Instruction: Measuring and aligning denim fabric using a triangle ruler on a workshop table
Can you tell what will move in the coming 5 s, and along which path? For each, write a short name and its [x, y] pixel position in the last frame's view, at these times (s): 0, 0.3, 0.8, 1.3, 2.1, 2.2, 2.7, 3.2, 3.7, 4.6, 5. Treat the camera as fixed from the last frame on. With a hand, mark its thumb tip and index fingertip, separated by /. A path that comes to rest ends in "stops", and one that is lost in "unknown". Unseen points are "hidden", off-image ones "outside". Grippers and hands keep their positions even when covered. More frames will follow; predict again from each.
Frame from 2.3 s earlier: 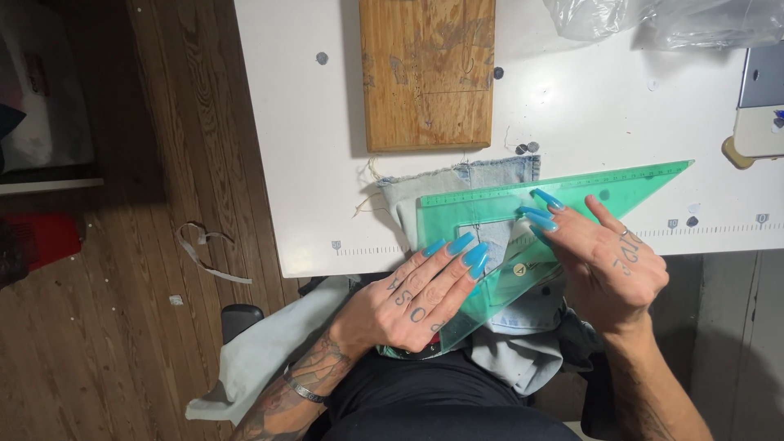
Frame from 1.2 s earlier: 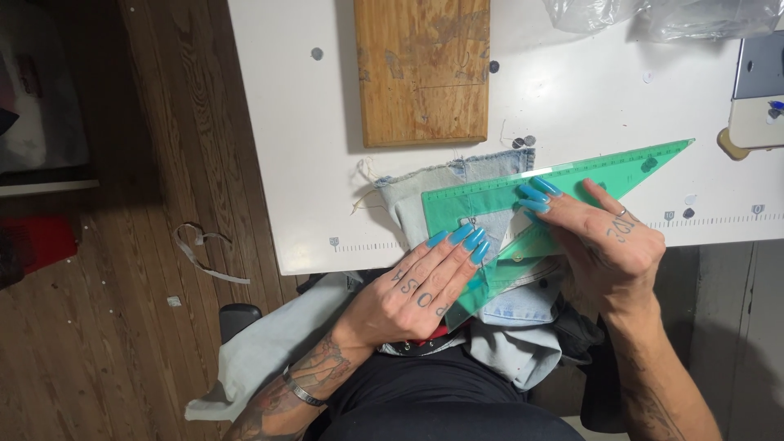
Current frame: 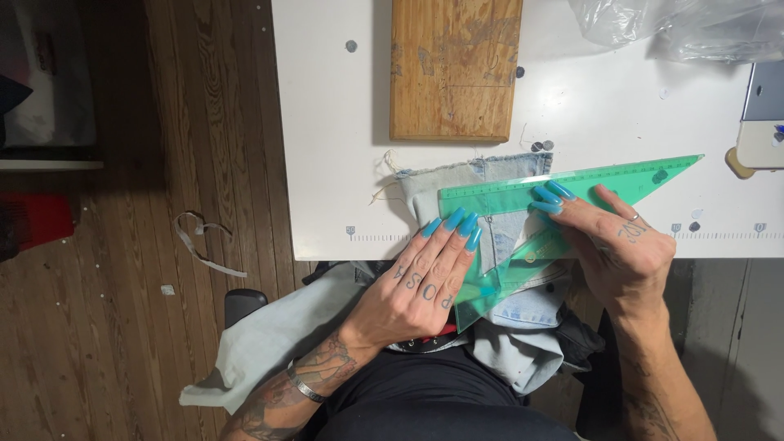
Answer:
green transparent triangle ruler: [534, 239] [533, 240] [535, 243] [534, 241] [534, 245] [536, 246] [524, 250] [516, 250] [512, 252] [502, 255] [501, 256]
left hand: [460, 271]/[471, 249] [461, 279]/[471, 253] [464, 271]/[470, 253] [469, 266]/[478, 245] [477, 294]/[477, 241] [471, 287]/[477, 242] [436, 269]/[471, 246] [443, 276]/[468, 248] stops
right hand: [566, 222]/[560, 213] [566, 221]/[560, 213] [566, 220]/[560, 214] [565, 220]/[559, 213] [611, 203]/[620, 196] [639, 185]/[651, 180] [554, 188]/[561, 174] [522, 184]/[520, 181] [522, 177]/[532, 159] [521, 188]/[541, 174] [518, 184]/[535, 177]

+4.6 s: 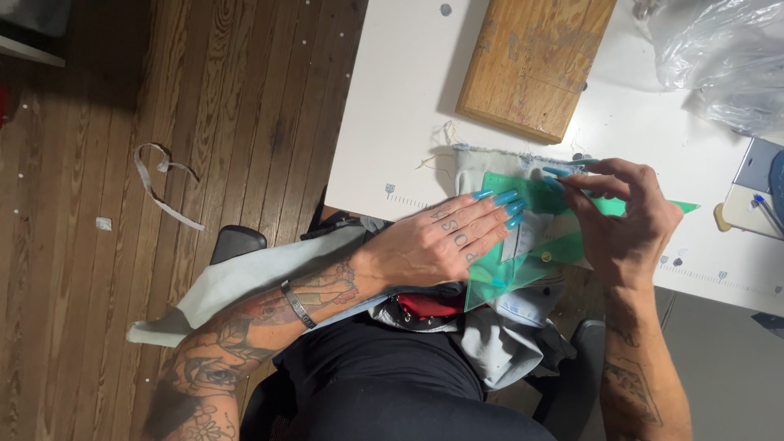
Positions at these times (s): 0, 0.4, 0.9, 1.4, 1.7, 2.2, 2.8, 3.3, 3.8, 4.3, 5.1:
green transparent triangle ruler: [550, 235] [549, 236] [550, 237] [553, 236] [561, 237] [567, 232] [565, 230] [566, 229] [565, 231] [565, 231] [553, 229]
small red marking chalk: hidden hidden hidden hidden hidden [698, 213] [700, 217] [675, 225] hidden hidden hidden
left hand: [488, 242]/[510, 224] [483, 243]/[508, 227] [484, 244]/[509, 228] [485, 241]/[511, 227] [484, 240]/[512, 227] [494, 257]/[517, 223] [491, 249]/[516, 222] [495, 248]/[517, 220] [491, 249]/[517, 222] [494, 253]/[517, 222] [490, 239]/[509, 223]
right hand: [569, 184]/[598, 172] [567, 180]/[590, 174] [566, 178]/[592, 174] [576, 176]/[619, 170] [721, 194]/[771, 192] [684, 195]/[670, 201] [689, 211]/[693, 210] [658, 214]/[650, 221] [653, 216]/[634, 246] [649, 219]/[627, 243] [538, 177]/[554, 185]

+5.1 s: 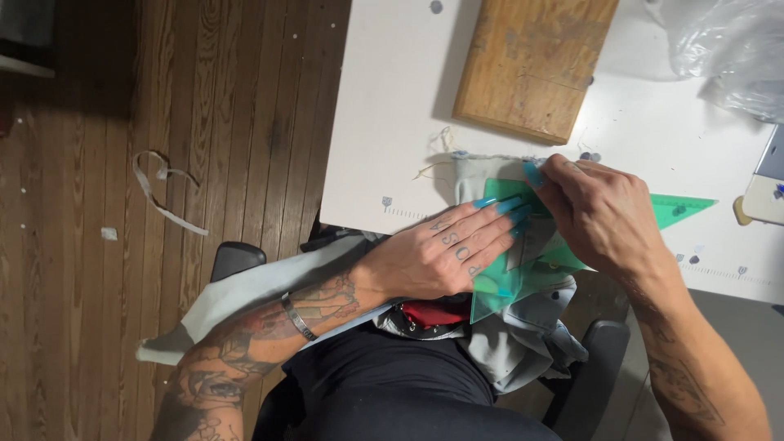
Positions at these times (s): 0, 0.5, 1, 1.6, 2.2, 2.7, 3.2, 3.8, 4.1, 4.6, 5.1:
green transparent triangle ruler: [557, 241] [552, 245] [546, 247] [546, 251] [543, 254] [559, 255] [579, 250] [564, 245] [560, 244] [573, 255] [568, 247]
left hand: [491, 253]/[511, 236] [489, 253]/[509, 233] [483, 254]/[501, 240] [478, 258]/[503, 241] [464, 265]/[506, 238] [489, 286]/[510, 247] [492, 259]/[521, 238] [498, 255]/[515, 235] [491, 255]/[515, 236] [485, 261]/[518, 237] [490, 266]/[516, 238]
right hand: [541, 182]/[558, 189] [541, 177]/[561, 188] [537, 174]/[562, 194] [541, 168]/[565, 197] [533, 173]/[543, 186] [598, 171]/[593, 197] [686, 243]/[655, 255] [569, 173]/[586, 204] [563, 171]/[577, 198] [700, 183]/[671, 220] [580, 193]/[574, 233]

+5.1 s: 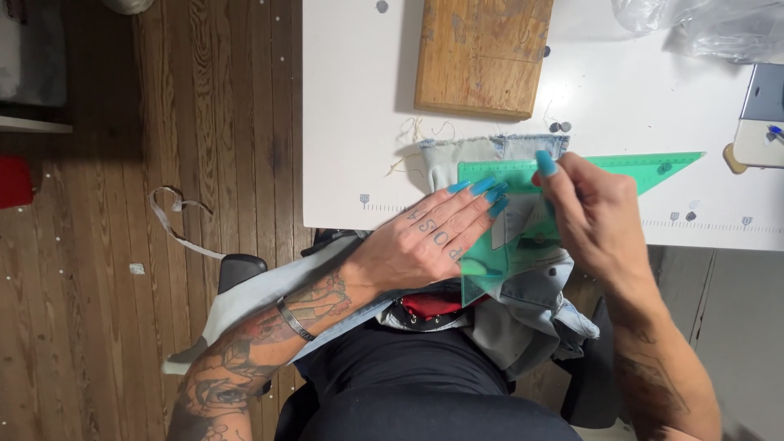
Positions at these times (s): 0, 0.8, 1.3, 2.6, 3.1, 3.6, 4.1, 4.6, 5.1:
green transparent triangle ruler: [543, 218] [516, 227] [506, 232] [515, 231] [545, 230] [563, 218] stops
left hand: [469, 247]/[491, 216] [469, 268]/[480, 216] [452, 239]/[466, 221] [452, 243]/[473, 228] [457, 252]/[491, 225] [490, 268]/[502, 218] [487, 259]/[501, 215] [474, 249]/[501, 216] [482, 252]/[502, 215]
right hand: [546, 162]/[548, 204] [479, 150]/[501, 171] [474, 154]/[490, 165] [459, 162]/[477, 169] [679, 158]/[665, 163] [699, 153]/[672, 158] [686, 151]/[663, 149] stops

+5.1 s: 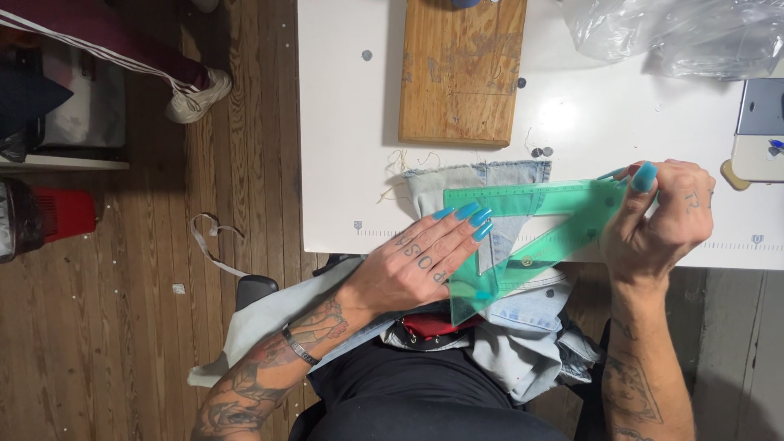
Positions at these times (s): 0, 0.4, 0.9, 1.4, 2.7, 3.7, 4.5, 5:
small red marking chalk: [633, 169] [626, 171] [587, 210] [596, 211] [583, 218] [541, 223] hidden hidden
left hand: [461, 276]/[477, 240] [460, 274]/[478, 239] [463, 275]/[479, 239] [463, 275]/[479, 239] [469, 282]/[480, 240] [471, 291]/[477, 240] [476, 295]/[478, 237] [474, 298]/[473, 239]
right hand: [652, 173]/[633, 179] [647, 175]/[628, 181] [603, 213]/[578, 185] [618, 218]/[587, 189] [607, 213]/[580, 192] [545, 224]/[528, 201] [522, 238]/[523, 231] [496, 222]/[496, 210]

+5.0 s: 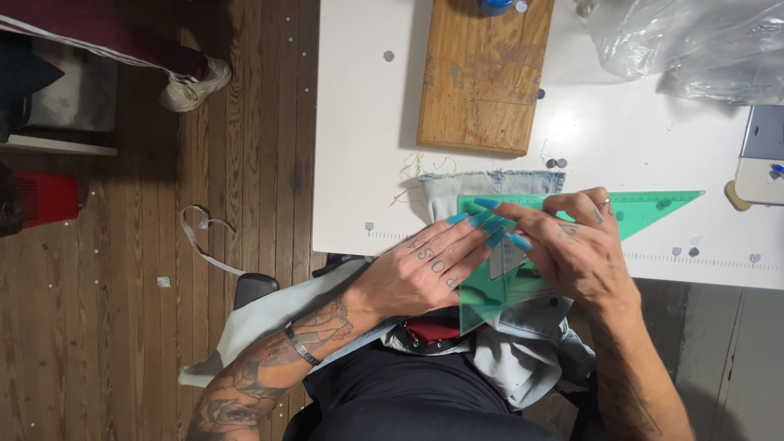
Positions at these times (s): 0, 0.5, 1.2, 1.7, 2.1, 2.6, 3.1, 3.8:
green transparent triangle ruler: [539, 239] [552, 259] [736, 271] [703, 211] [715, 217] stops
light blue denim jeans: [506, 307] [506, 307] [506, 307] [499, 338] outside outside [477, 341] [480, 283]
small red marking chalk: hidden hidden hidden outside hidden hidden hidden [551, 256]
left hand: [488, 304]/[490, 246] [490, 285]/[514, 278] [427, 237]/[415, 196] [458, 259]/[439, 250] [526, 422]/[525, 429] outside [448, 217]/[443, 223] [457, 277]/[479, 234]
right hand: [514, 230]/[513, 218] [640, 199]/[625, 191] outside outside [701, 374]/[665, 341] outside [619, 233]/[605, 238] [544, 262]/[544, 259]

